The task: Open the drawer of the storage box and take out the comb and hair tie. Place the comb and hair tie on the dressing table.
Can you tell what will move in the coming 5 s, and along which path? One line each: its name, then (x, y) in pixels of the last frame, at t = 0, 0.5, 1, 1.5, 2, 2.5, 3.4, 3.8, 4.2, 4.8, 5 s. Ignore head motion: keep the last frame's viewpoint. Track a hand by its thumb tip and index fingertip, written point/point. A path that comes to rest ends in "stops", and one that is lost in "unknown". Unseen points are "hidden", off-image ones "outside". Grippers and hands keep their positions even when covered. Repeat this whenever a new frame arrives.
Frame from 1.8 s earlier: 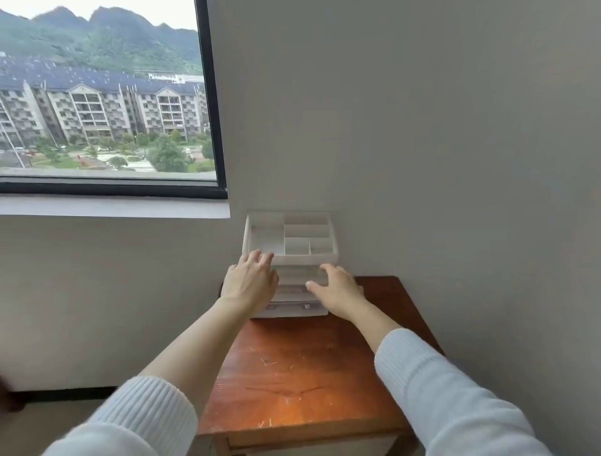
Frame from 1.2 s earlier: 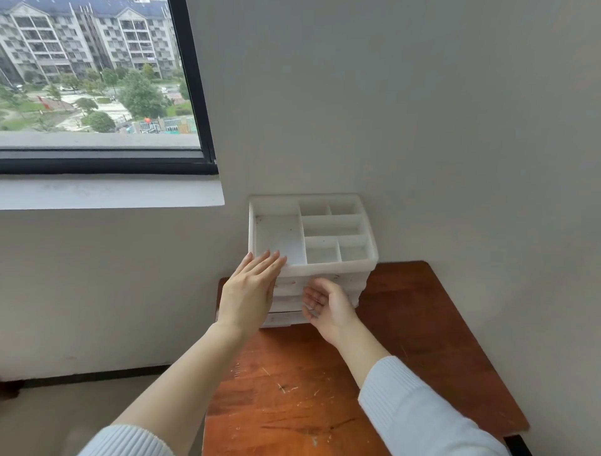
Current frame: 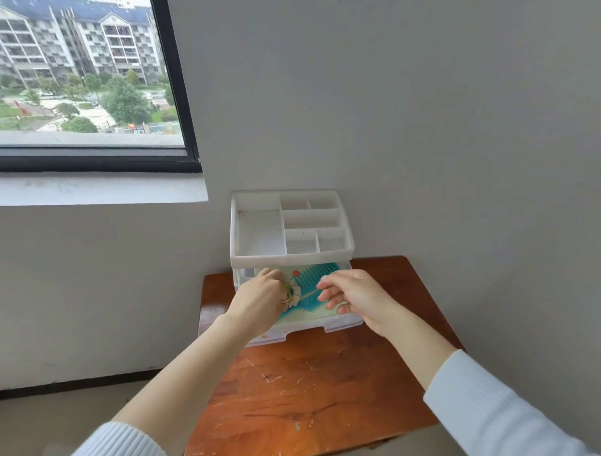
teal comb: (311, 286) (284, 299) (277, 300) (278, 301) (278, 278) (225, 270) hidden hidden hidden hidden hidden
gray and yellow hair tie: (290, 294) (262, 258) (260, 260) (260, 260) (250, 260) (146, 346) hidden hidden hidden hidden hidden
left hand: (288, 300)/(289, 286) (250, 246)/(252, 244) (248, 245)/(251, 243) (248, 245)/(251, 245) (241, 251)/(245, 245) (130, 342)/(128, 332) unknown
right hand: (323, 280)/(316, 289) (290, 311)/(272, 296) (279, 313)/(274, 297) (277, 301)/(276, 300) (275, 284)/(275, 281) (215, 265)/(204, 257) unknown

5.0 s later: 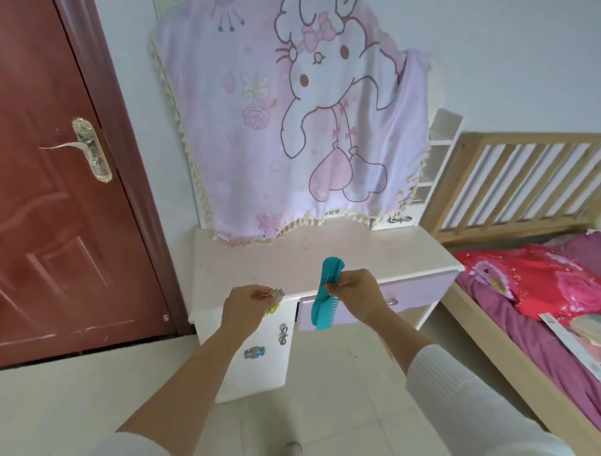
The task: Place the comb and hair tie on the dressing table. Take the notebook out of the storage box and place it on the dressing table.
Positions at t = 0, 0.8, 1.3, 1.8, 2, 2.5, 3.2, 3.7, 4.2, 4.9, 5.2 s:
teal comb: (327, 293) (304, 267) (304, 266) (304, 266) (304, 266) hidden hidden hidden hidden hidden hidden
gray and yellow hair tie: (273, 300) (277, 265) (277, 265) (277, 265) hidden hidden hidden hidden hidden hidden hidden
left hand: (280, 296)/(280, 296) (278, 271)/(281, 265) (283, 267)/(287, 259) (393, 327)/(406, 318) outside unknown
right hand: (328, 289)/(334, 299) (311, 282)/(303, 269) (320, 266)/(314, 252) (424, 364)/(438, 348) outside unknown

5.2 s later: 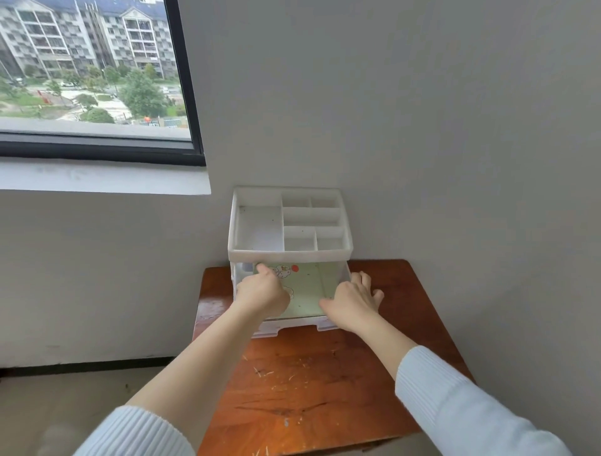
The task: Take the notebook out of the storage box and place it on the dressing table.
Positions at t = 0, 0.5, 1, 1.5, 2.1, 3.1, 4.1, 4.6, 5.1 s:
translucent white plastic drawer: (294, 301) (294, 301) (294, 301) (293, 283) (288, 268) hidden hidden hidden hidden
light green cartoon notebook: (299, 290) (296, 287) (299, 290) (305, 325) (284, 305) hidden hidden hidden hidden
left hand: (278, 289)/(257, 266) (259, 287)/(251, 271) (256, 292)/(240, 280) (259, 334)/(265, 327) (241, 316)/(246, 317) unknown
right hand: (326, 298)/(339, 293) (326, 291)/(338, 296) (344, 283)/(365, 303) (346, 332)/(337, 321) (321, 304)/(314, 300) unknown

